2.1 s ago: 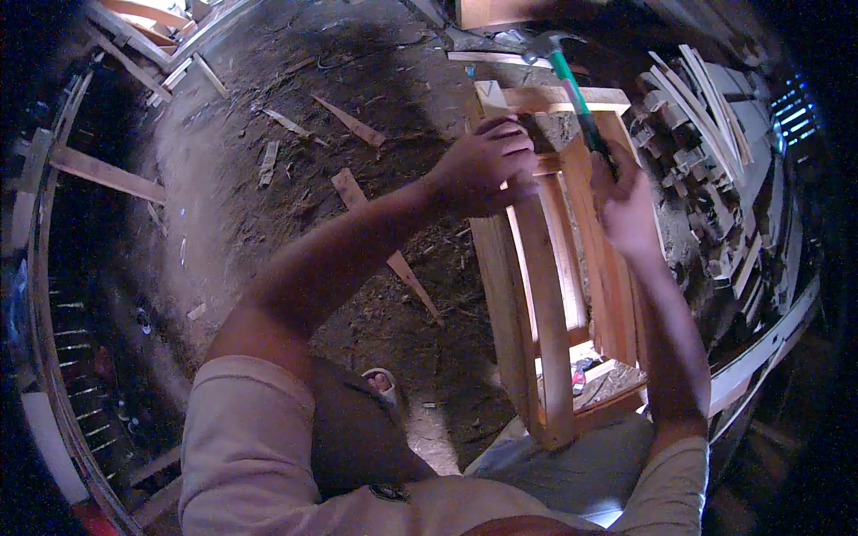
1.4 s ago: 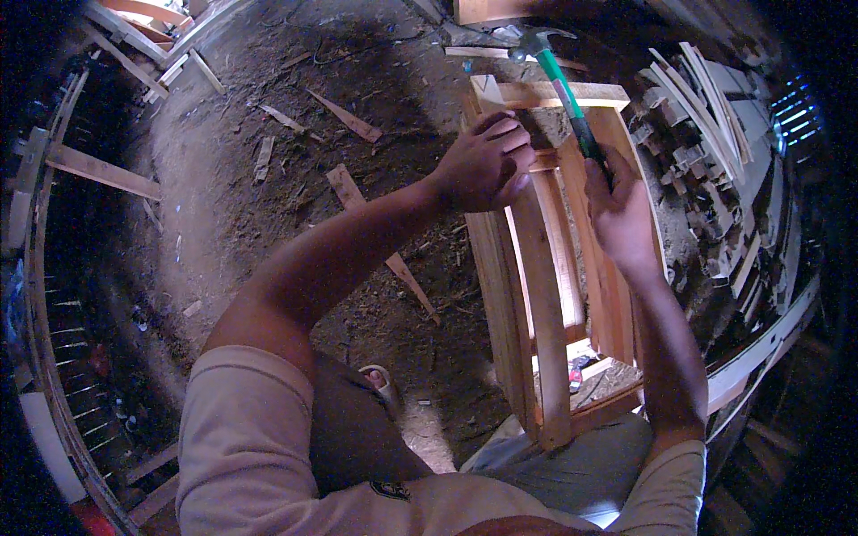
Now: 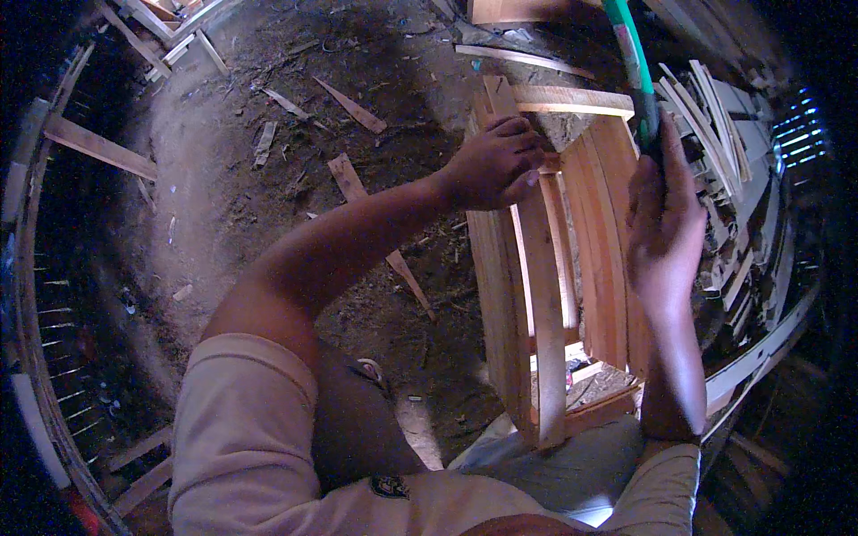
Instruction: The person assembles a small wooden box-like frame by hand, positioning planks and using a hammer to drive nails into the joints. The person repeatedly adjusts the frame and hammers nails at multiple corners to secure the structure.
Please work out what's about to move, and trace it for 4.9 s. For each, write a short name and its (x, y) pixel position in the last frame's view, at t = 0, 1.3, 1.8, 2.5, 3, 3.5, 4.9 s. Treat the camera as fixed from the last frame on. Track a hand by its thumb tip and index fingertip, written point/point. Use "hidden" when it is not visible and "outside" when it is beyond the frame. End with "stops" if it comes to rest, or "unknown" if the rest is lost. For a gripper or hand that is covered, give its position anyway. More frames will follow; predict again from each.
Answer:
green-handled claw hammer: (637, 67) (562, 114) (601, 73) (560, 116) (582, 75) (671, 65) (561, 113)
left hand: (530, 177)/(535, 165) (543, 179)/(553, 165) stops
right hand: (633, 170)/(642, 122) (627, 200)/(618, 147) (638, 178)/(638, 127) (614, 182)/(612, 142) (622, 186)/(618, 136) (645, 179)/(653, 128) (615, 186)/(608, 145)

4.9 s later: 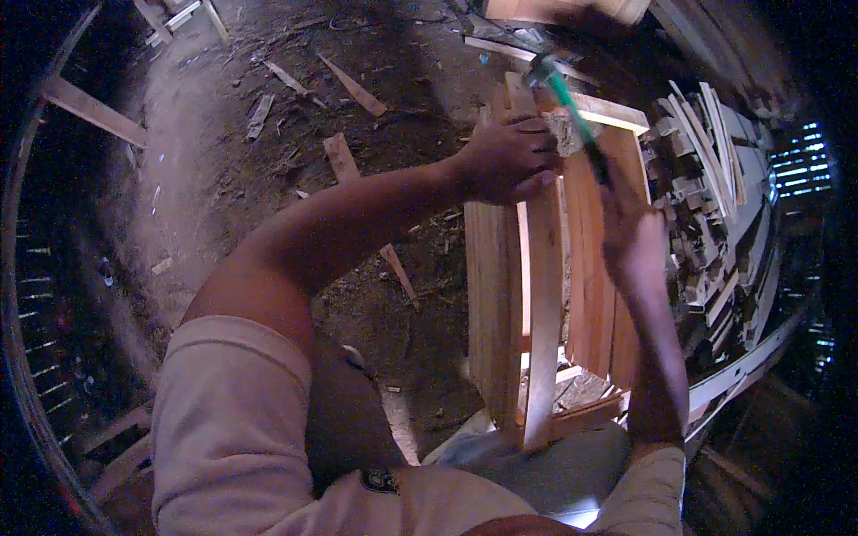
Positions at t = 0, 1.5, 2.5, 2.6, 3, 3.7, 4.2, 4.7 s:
green-handled claw hammer: (572, 114) (657, 72) (647, 194) (654, 216) (665, 235) (720, 237) (695, 237) (681, 229)
wooden box frame: (556, 261) (555, 262) (568, 271) (568, 275) (559, 290) stops
left hand: (546, 177)/(553, 162) (553, 179)/(555, 164) (533, 353)/(563, 315) (507, 359)/(545, 322) (502, 348)/(543, 319) (396, 112)/(380, 106) (520, 174)/(535, 154) (544, 218)/(543, 209)
right hand: (619, 192)/(616, 151) (639, 185)/(648, 139) (650, 253)/(655, 243) (652, 260)/(660, 251) (654, 256)/(662, 246) (703, 262)/(705, 261) (686, 265)/(693, 257) (673, 263)/(683, 252)

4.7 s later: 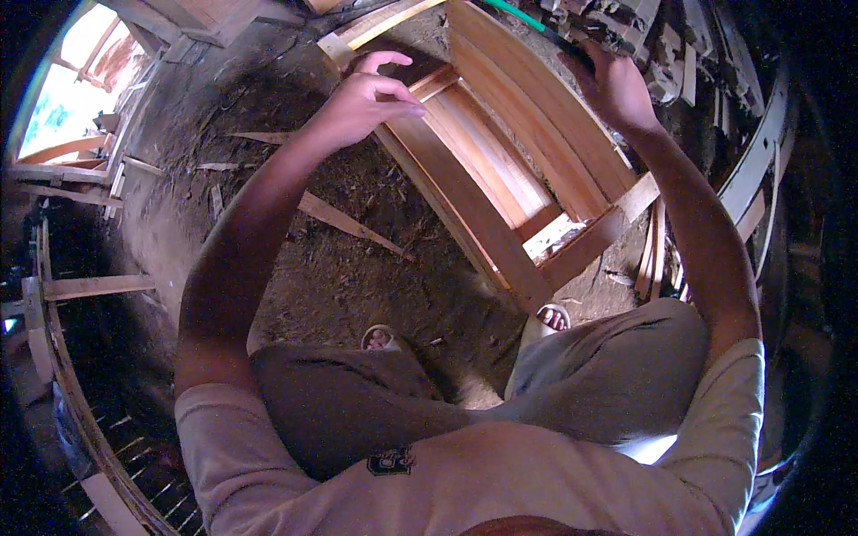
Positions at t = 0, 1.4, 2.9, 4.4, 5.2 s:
green-handled claw hammer: (531, 23) hidden (614, 302) stops
long wooden plank: hidden hidden (696, 130) (445, 164) (460, 167)
left hand: (413, 112)/(411, 107) (396, 108)/(390, 105) (289, 64)/(278, 67) (365, 16)/outside (539, 296)/(554, 234)
right hand: (566, 58)/(572, 43) (657, 219)/(665, 224) (693, 199)/(696, 166) (434, 142)/(433, 130) (418, 139)/(424, 125)

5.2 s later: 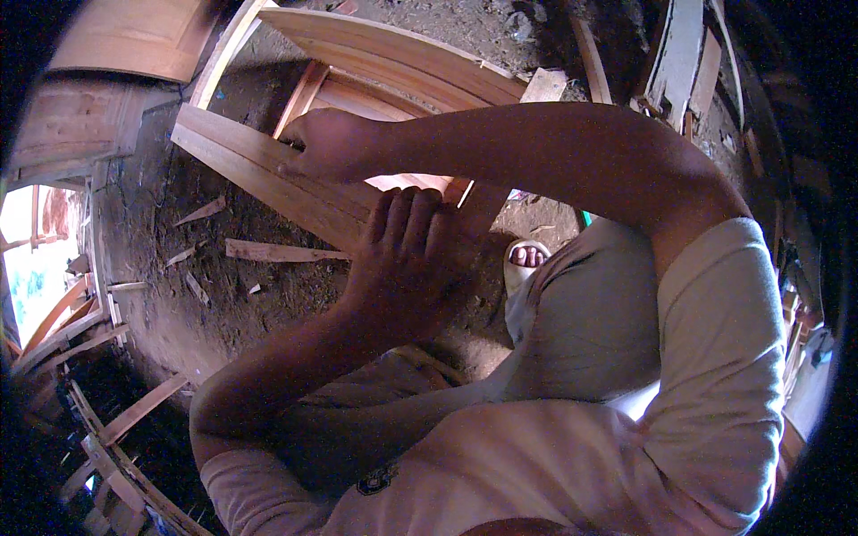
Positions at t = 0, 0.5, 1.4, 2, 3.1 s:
wooden box frame: (369, 127) (369, 127) (371, 140) (370, 136) (372, 146)
long wooden plank: (322, 184) (322, 182) (307, 171) (306, 165) (311, 172)
left hand: (463, 267)/(444, 201) (464, 269)/(448, 210) (422, 277)/(405, 220) (436, 275)/(420, 221) (400, 261)/(394, 217)
right hand: (281, 176)/(289, 152) (280, 158)/(296, 135) (661, 216)/(657, 212) (665, 214)/(663, 214) (682, 259)/(684, 257)

